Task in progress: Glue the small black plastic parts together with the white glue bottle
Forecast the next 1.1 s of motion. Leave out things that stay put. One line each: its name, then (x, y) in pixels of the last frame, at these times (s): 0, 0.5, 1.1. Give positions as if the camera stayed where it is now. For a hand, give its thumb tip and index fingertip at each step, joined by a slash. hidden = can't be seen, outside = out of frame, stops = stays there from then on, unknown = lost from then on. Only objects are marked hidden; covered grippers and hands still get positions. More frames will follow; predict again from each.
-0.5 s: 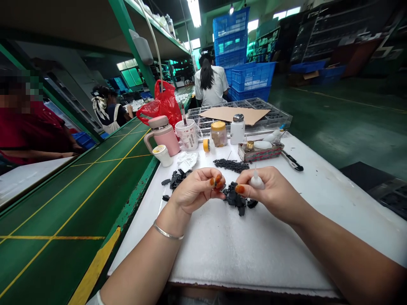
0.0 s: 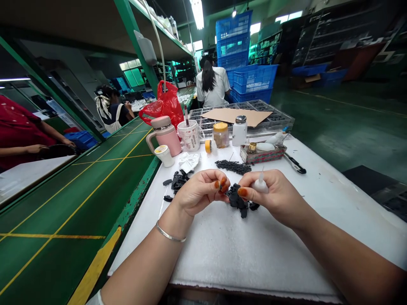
small black plastic part: (221, 187) (225, 191) (228, 194)
left hand: (224, 183)/(223, 185) (228, 186)/(224, 189) (231, 188)/(227, 191)

